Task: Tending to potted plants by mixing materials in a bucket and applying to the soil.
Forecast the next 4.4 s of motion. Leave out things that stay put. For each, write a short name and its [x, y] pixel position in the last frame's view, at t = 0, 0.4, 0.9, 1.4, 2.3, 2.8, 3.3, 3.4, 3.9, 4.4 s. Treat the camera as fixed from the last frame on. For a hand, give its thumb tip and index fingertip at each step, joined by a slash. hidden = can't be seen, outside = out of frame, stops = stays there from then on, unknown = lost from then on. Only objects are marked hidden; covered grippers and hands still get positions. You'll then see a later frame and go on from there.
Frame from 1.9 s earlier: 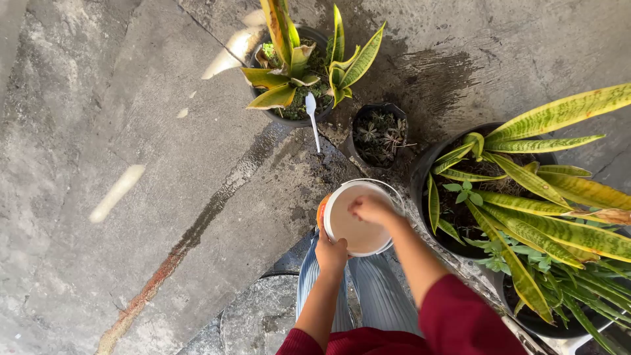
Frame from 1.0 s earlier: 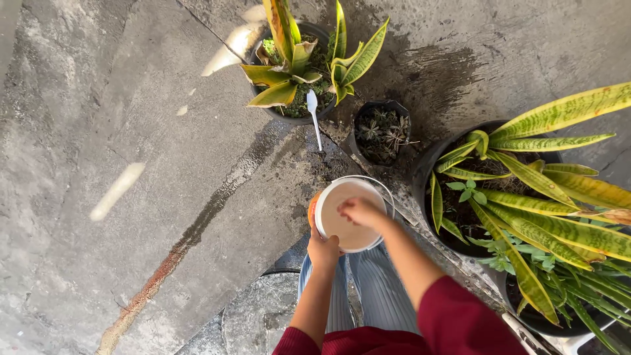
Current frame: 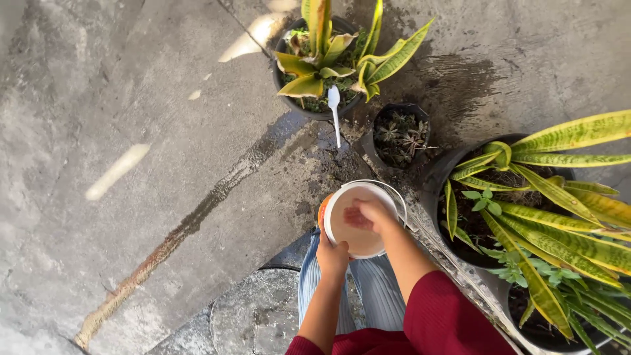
white and orange plastic bucket: [359, 220] [355, 206] [360, 211] [359, 211] [356, 188] [362, 193] [362, 196] [362, 196] [359, 200] [337, 191]
left hand: [342, 244]/[321, 218] [340, 231]/[317, 204] [342, 235]/[321, 206] [342, 234]/[320, 206] [340, 212]/[322, 192] [346, 217]/[328, 193] [346, 220]/[325, 193] [346, 220]/[326, 197] [342, 223]/[325, 200] [321, 219]/[301, 192]
right hand: [353, 198]/[347, 206] [393, 143]/[380, 157] [355, 200]/[353, 206] [404, 156]/[396, 164] [401, 125]/[389, 131] [355, 183]/[354, 191] [410, 112]/[395, 120] [413, 112]/[403, 112] [354, 178]/[353, 189] [368, 141]/[362, 144]

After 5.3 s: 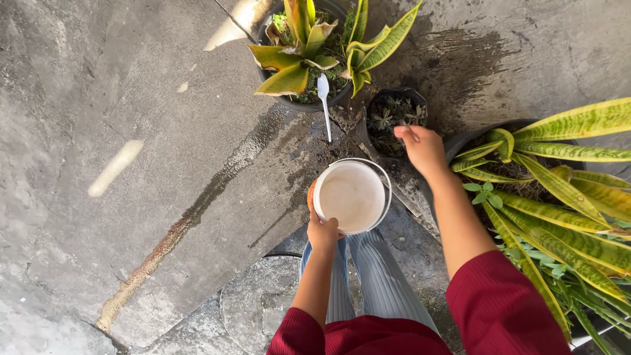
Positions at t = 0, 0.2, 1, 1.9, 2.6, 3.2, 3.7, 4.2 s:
white and orange plastic bucket: [348, 197] [346, 196] [348, 197] [355, 196] [342, 203] [377, 188] [488, 3] [418, 16]
white plastic spoon: [324, 102] [324, 102] [324, 102] [324, 102] [324, 102] [324, 102] [324, 102] [326, 87]
left hand: [333, 223]/[311, 200] [333, 222]/[313, 202] [333, 222]/[314, 200] [338, 221]/[317, 195] [328, 229]/[305, 201] [338, 205]/[317, 185] [344, 169]/[338, 167] [338, 134]/[335, 127]
right hand: [402, 131]/[395, 133] [358, 171]/[356, 175] [380, 142]/[376, 147] [418, 126]/[413, 127] [388, 154]/[379, 134] [413, 195]/[416, 168] [488, 51]/[521, 38] [428, 41]/[442, 35]

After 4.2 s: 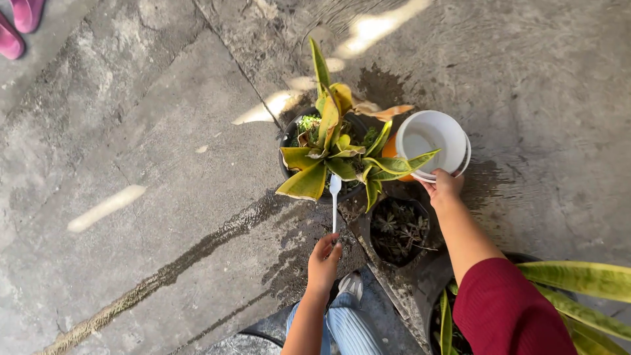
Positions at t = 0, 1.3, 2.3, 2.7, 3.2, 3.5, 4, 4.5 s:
white plastic spoon: [334, 200] [255, 257] [279, 257] [290, 253] [352, 269] [405, 293] outside outside
thin dry twig: hidden [303, 139] [330, 188] hidden hidden hidden hidden hidden
left hand: [339, 245]/[337, 236] [266, 295]/[269, 288] [282, 295]/[284, 291] [289, 293]/[292, 288] [329, 316]/[334, 310] [354, 344]/[349, 334] [339, 353]/[341, 343] outside
right hand: [434, 170]/[447, 165] [309, 166]/[313, 167] [345, 197]/[342, 196] [337, 184]/[336, 185] [338, 289]/[331, 278] [398, 322]/[396, 306] outside outside

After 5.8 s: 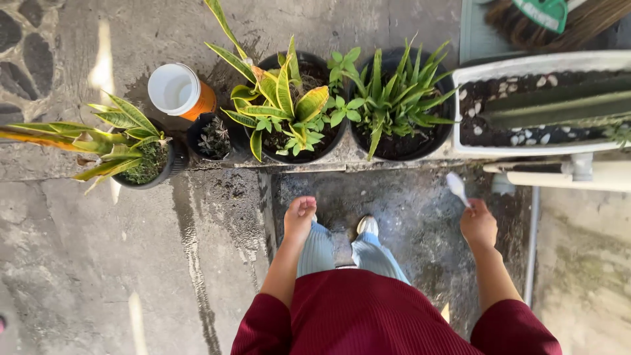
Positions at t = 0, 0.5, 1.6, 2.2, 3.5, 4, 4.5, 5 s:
white plastic spoon: [459, 191] [444, 190] [404, 142] [406, 143] [417, 145] [420, 144] [427, 139] [429, 142]
left hand: [313, 207]/[312, 200] [319, 195]/[318, 190] [373, 154]/[363, 147] [366, 146]/[357, 142] [374, 149]/[364, 144] stops
right hand: [468, 209]/[471, 201] [446, 209]/[447, 202] [421, 152]/[406, 143] [417, 149]/[409, 145] [438, 154]/[421, 148] [442, 153]/[423, 148] [447, 146]/[432, 141] [453, 150]/[433, 145]

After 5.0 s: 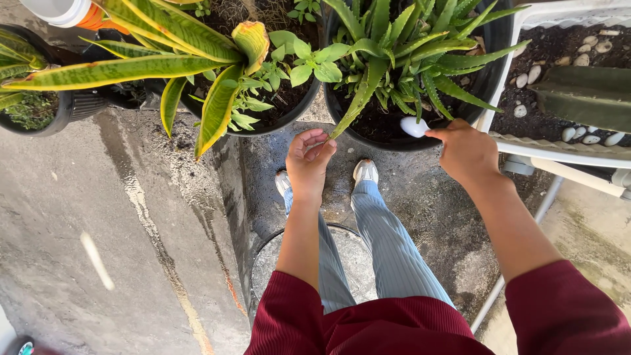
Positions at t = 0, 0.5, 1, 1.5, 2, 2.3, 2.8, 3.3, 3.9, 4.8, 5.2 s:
white plastic spoon: [422, 130] [393, 121] [380, 121] [394, 127] [405, 129] [390, 135] [390, 137] [410, 127] [422, 146] [409, 154] [412, 159]
left hand: [332, 142]/[321, 132] [331, 141]/[319, 130] [325, 142]/[313, 131] [327, 136]/[317, 127] [337, 123]/[329, 115] [337, 125]/[327, 117] [337, 124]/[327, 114] [338, 126]/[328, 116] [338, 143]/[325, 131] [307, 177]/[304, 168] [304, 190]/[303, 180]
right hand: [454, 149]/[427, 133] [422, 144]/[399, 127] [407, 147]/[385, 127] [408, 163]/[399, 132] [426, 153]/[409, 136] [414, 155]/[394, 139] [414, 151]/[394, 141] [429, 150]/[413, 132] [438, 173]/[426, 151] [419, 182]/[417, 161] [425, 183]/[422, 166]

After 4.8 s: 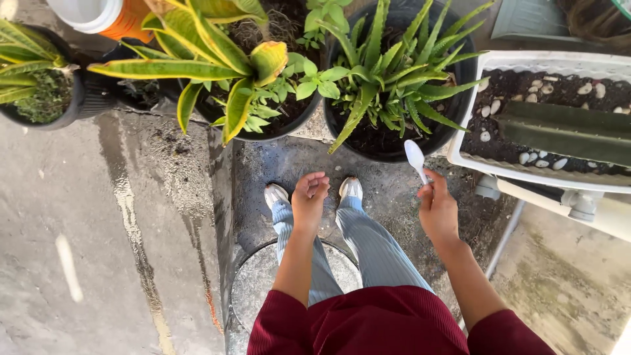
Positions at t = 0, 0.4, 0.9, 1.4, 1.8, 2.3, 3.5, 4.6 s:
white plastic spoon: [419, 166] [420, 173] [464, 142] [436, 141] [413, 148] [394, 132] [484, 177] outside
left hand: [325, 182]/[322, 175] [321, 195]/[319, 187] [338, 192]/[337, 185] [333, 193]/[331, 187] [333, 190]/[332, 182] [327, 208]/[325, 203] [406, 210]/[406, 203] [625, 223]/[622, 200]
right hand: [427, 191]/[426, 172] [431, 194]/[429, 180] [467, 155]/[468, 146] [444, 153]/[442, 147] [423, 154]/[429, 153] [415, 139]/[418, 130] [453, 191]/[451, 197] outside

